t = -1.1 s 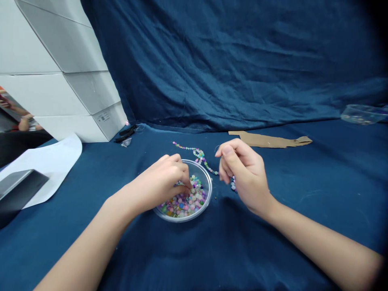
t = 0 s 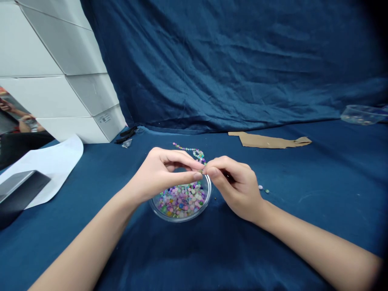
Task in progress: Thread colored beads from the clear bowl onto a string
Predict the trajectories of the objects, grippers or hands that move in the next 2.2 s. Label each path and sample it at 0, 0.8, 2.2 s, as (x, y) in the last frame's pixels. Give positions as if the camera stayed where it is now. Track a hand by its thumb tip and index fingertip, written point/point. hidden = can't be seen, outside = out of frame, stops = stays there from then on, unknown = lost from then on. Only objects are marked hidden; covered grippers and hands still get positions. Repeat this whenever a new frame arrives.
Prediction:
right hand: (206, 171)/(204, 179) (203, 172)/(205, 184) (198, 176)/(204, 192)

